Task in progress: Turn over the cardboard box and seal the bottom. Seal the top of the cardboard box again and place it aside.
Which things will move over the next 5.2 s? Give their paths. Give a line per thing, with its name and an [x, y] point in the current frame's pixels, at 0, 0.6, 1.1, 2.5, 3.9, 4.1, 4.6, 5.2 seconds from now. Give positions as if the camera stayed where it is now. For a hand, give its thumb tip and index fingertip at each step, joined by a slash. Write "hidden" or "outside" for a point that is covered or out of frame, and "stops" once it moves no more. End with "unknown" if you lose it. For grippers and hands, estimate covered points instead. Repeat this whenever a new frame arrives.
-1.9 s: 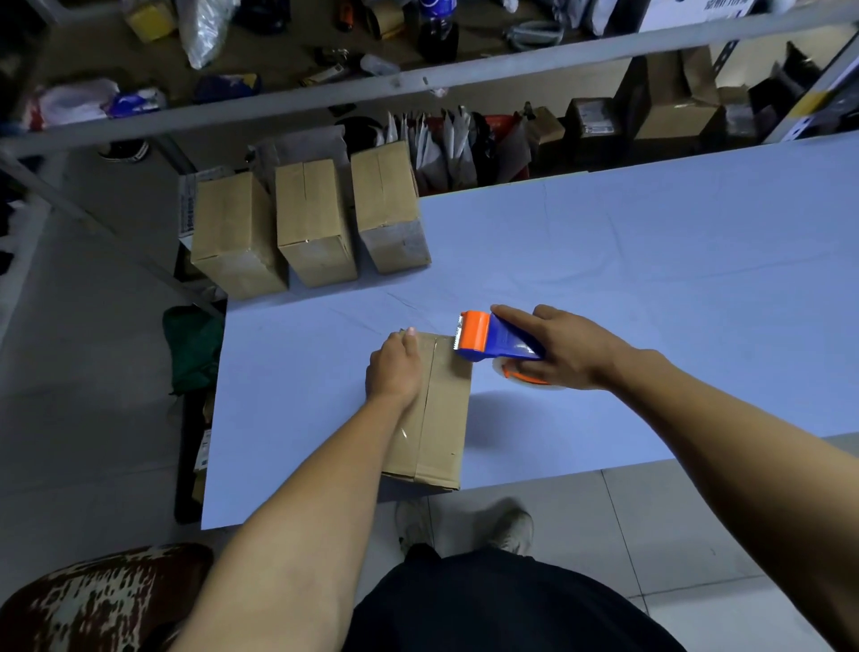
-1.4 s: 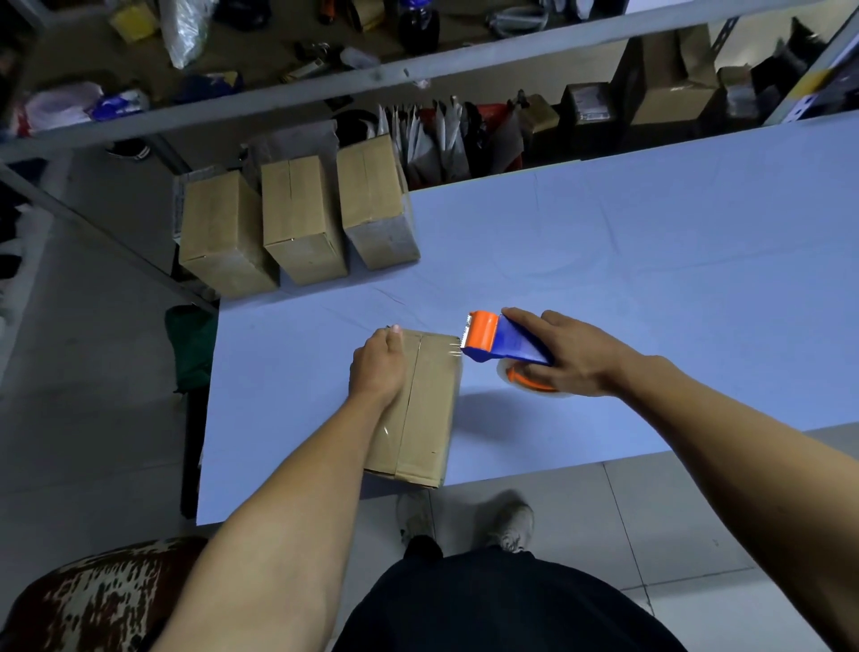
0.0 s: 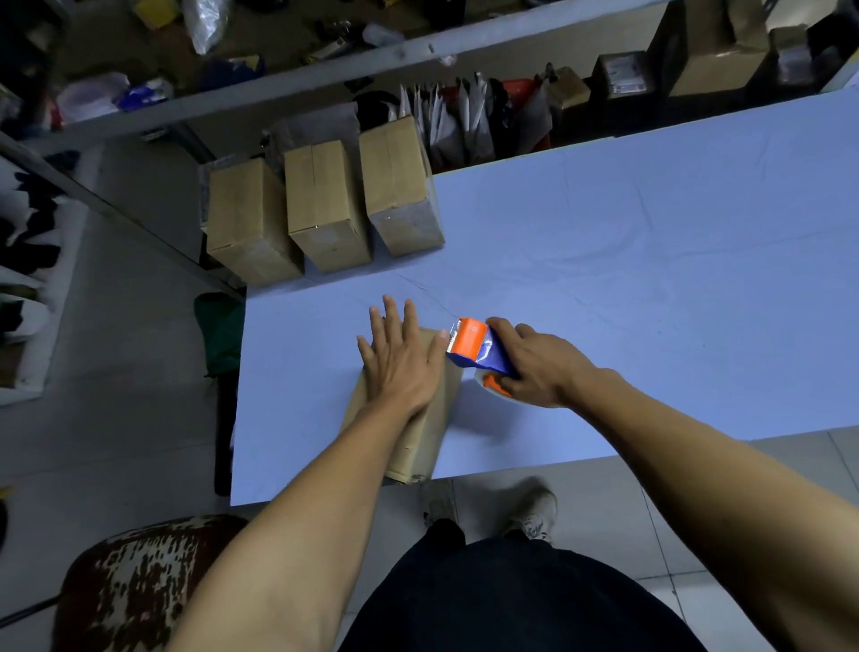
brown cardboard box: [403, 406] [410, 407] [407, 408] [405, 409] [417, 421] [417, 419] [425, 417] [436, 410]
orange and blue tape dispenser: [489, 352] [535, 366] [505, 354] [504, 339] [500, 332] [507, 332] [510, 349] [514, 354]
left hand: [436, 329]/[402, 298] [455, 334]/[411, 304] [459, 342]/[411, 302] [452, 337]/[408, 312] [443, 348]/[418, 336] [424, 347]/[400, 314] [405, 347]/[383, 333] [397, 346]/[400, 341]
right hand: [484, 371]/[492, 322] [535, 386]/[531, 325] [481, 362]/[494, 321] [468, 333]/[479, 336] [480, 346]/[488, 320] [504, 361]/[488, 311] [508, 370]/[498, 336] [459, 342]/[462, 357]

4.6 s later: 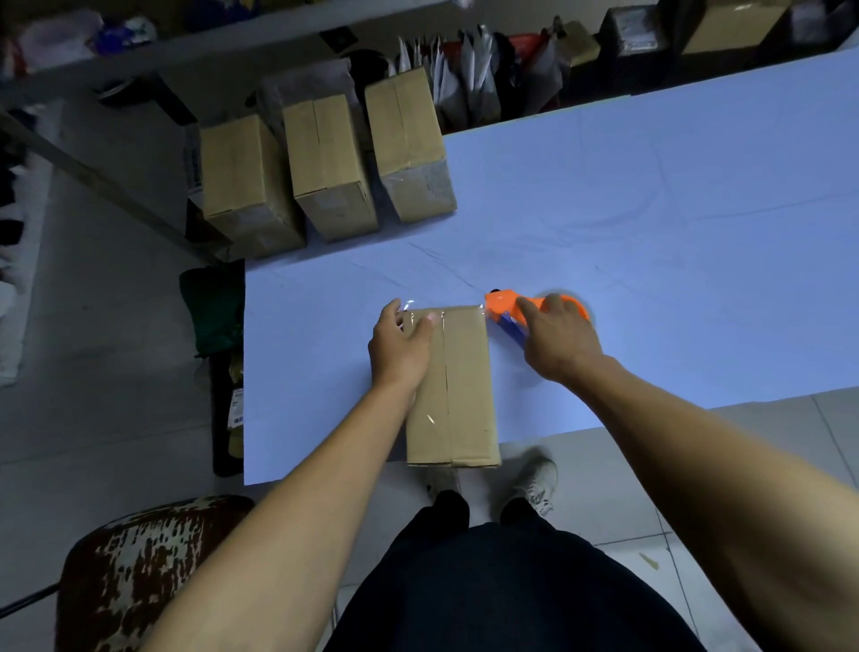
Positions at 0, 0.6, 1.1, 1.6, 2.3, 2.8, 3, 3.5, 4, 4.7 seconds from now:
brown cardboard box: [451, 386] [463, 380] [451, 353] [439, 301] [438, 308] [438, 312] [439, 313] [436, 324] [420, 320] [408, 305]
left hand: [430, 314]/[404, 301] [422, 313]/[425, 308] [401, 278]/[405, 277] [392, 248]/[394, 250] [392, 266]/[382, 247] [400, 264]/[383, 247] [399, 269]/[384, 251] [368, 267]/[387, 277] [396, 272]/[390, 219] [361, 306]/[343, 284]
right hand: [534, 337]/[522, 303] [489, 307]/[490, 324] [466, 269]/[462, 263] [468, 238]/[463, 235] [473, 249]/[462, 235] [460, 250]/[452, 252] [476, 250]/[459, 236] [449, 298]/[452, 265] [427, 278]/[422, 251] [465, 299]/[491, 276]

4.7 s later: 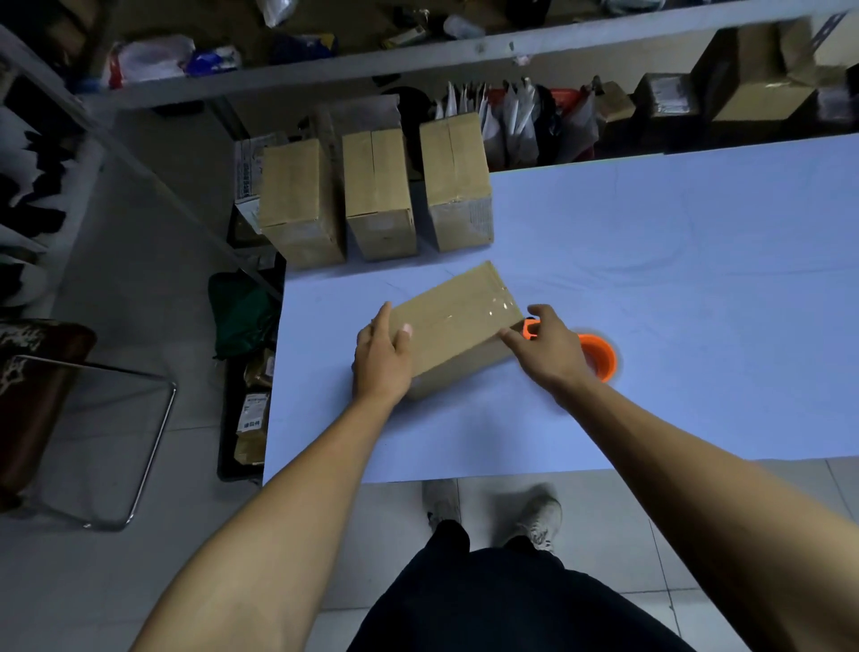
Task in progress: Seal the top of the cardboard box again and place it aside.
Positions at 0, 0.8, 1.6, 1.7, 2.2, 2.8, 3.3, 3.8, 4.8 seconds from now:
brown cardboard box: [452, 329] [476, 371] [494, 394] [493, 393] [497, 397] [498, 410] stops
orange and blue tape dispenser: [576, 352] [576, 352] [571, 340] [570, 344] [563, 319] [540, 281] [554, 290] [545, 311] [576, 338]
left hand: [403, 325]/[386, 302] [470, 315]/[417, 284] [488, 343]/[469, 327] [488, 344]/[467, 328] [490, 342]/[468, 327] [476, 243]/[490, 266] [504, 256]/[504, 266] [497, 293]/[498, 292] [419, 326]/[429, 324]
right hand: [504, 329]/[528, 309] [487, 361]/[493, 328] [545, 348]/[566, 338] [540, 371]/[564, 326] [562, 329]/[571, 301] [540, 306]/[557, 268] [545, 313]/[577, 273] [542, 321]/[544, 255] [573, 344]/[565, 299]

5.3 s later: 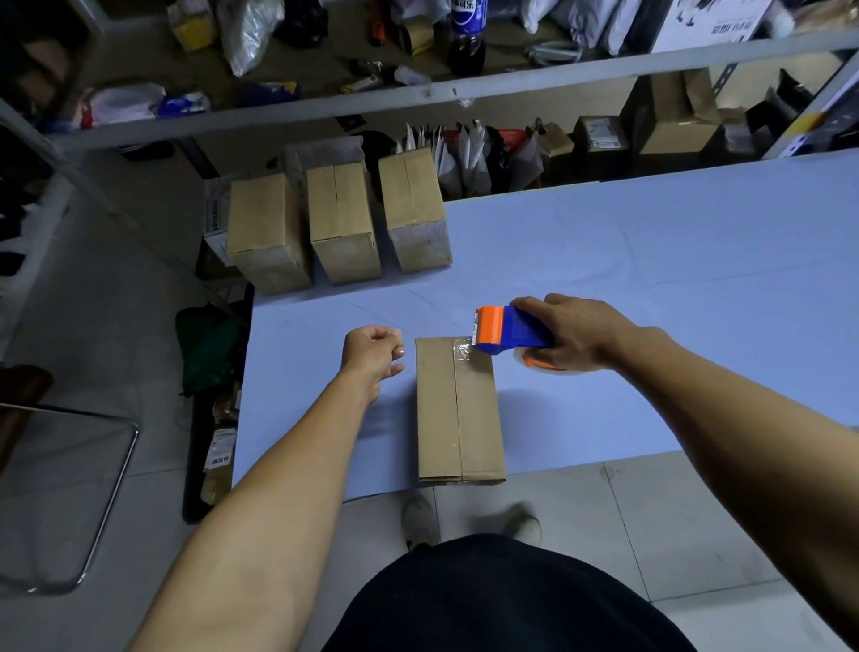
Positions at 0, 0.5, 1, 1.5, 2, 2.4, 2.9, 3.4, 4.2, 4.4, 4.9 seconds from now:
brown cardboard box: [458, 409] [458, 409] [458, 409] [450, 408] [455, 410] [454, 412] [457, 411] [443, 408] stops
orange and blue tape dispenser: [521, 335] [525, 326] [529, 327] [537, 333] [563, 345] [570, 352] [581, 355] [565, 343] [563, 337] [561, 324] [552, 333]
left hand: [392, 338]/[398, 337] [408, 340]/[413, 342] [395, 342]/[388, 339] [494, 364]/[434, 316] [485, 366]/[438, 318] [488, 368]/[440, 319] [488, 369]/[444, 318] [489, 344]/[436, 308] [484, 342]/[440, 314] [484, 341]/[439, 313] [477, 341]/[440, 315]
right hand: [522, 345]/[512, 305] [526, 350]/[515, 310] [526, 352]/[515, 314] [520, 355]/[512, 313] [531, 374]/[527, 326] [542, 380]/[542, 339] [545, 375]/[541, 325] [521, 373]/[530, 335] [511, 357]/[527, 340] [507, 341]/[537, 335] [518, 367]/[525, 330]

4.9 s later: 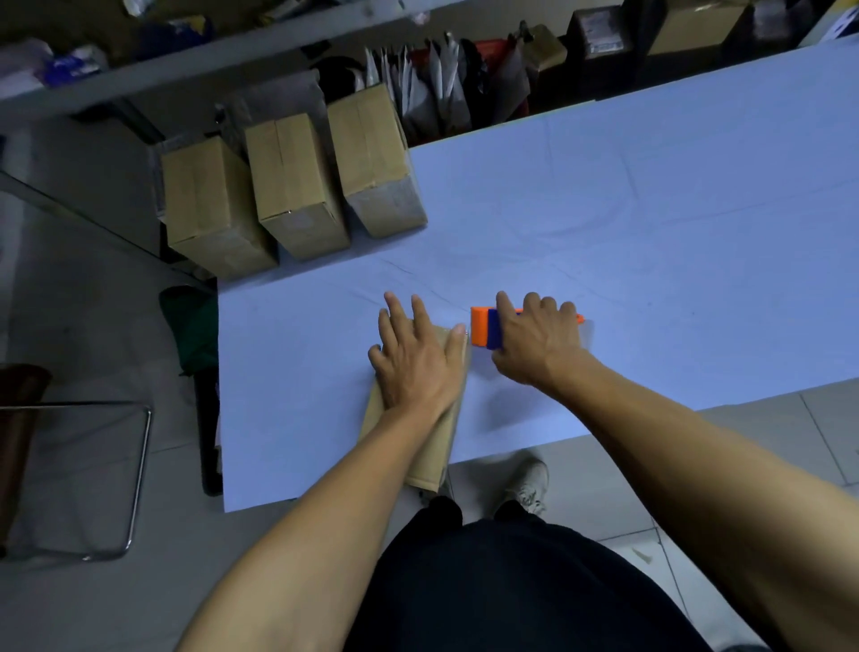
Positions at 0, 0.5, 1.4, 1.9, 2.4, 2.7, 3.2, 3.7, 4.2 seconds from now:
brown cardboard box: [416, 407] [419, 404] [413, 323] [404, 307] [404, 306] [406, 305] [408, 306] [406, 340] [414, 363]
orange and blue tape dispenser: [526, 329] [504, 324] [513, 339] stops
left hand: [452, 325]/[410, 297] [403, 329]/[380, 328] [364, 263]/[366, 263] [351, 287]/[356, 287] [387, 295]/[365, 279] [364, 302]/[361, 282] [359, 312]/[366, 292] [356, 289]/[374, 293] [388, 343]/[377, 322]
right hand: [501, 346]/[508, 303] [492, 341]/[491, 330] [447, 261]/[439, 261] [433, 272]/[430, 281] [398, 289]/[427, 263] [425, 288]/[415, 287] [425, 295]/[430, 272] [407, 289]/[404, 282] [411, 346]/[426, 313]

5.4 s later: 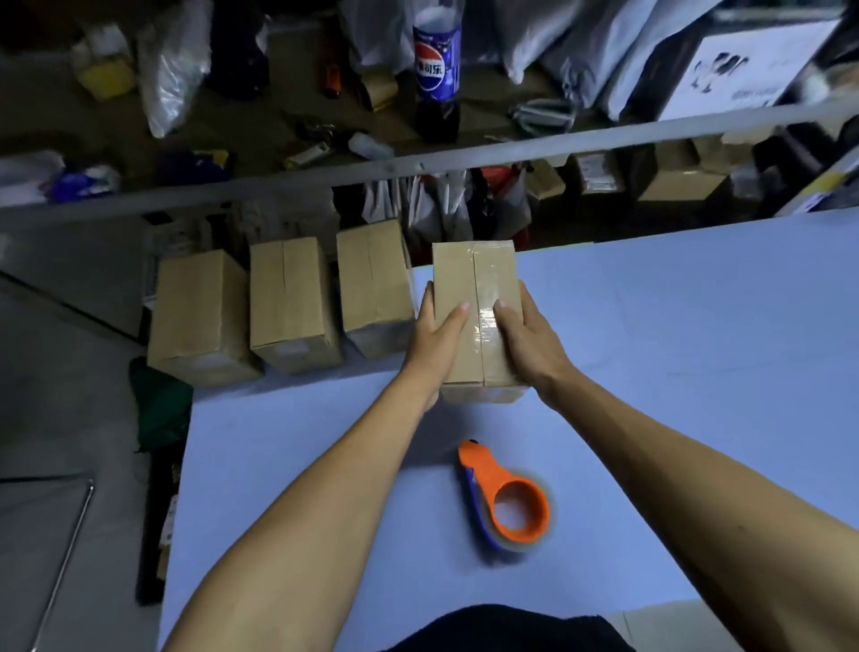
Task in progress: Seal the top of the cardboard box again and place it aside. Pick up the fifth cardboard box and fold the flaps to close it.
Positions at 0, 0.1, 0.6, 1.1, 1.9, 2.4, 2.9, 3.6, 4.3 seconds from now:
brown cardboard box: [478, 320] [480, 314] [464, 293] [456, 280] [455, 287] [455, 287] [455, 287] hidden hidden
left hand: [463, 309]/[450, 283] [472, 296]/[454, 277] [459, 263]/[448, 255] [463, 241]/[431, 222] [698, 411]/[687, 348] outside outside outside outside
right hand: [499, 298]/[501, 277] [503, 284]/[507, 268] [489, 261]/[486, 249] [490, 254]/[504, 233] [761, 459]/[815, 402] outside outside outside outside

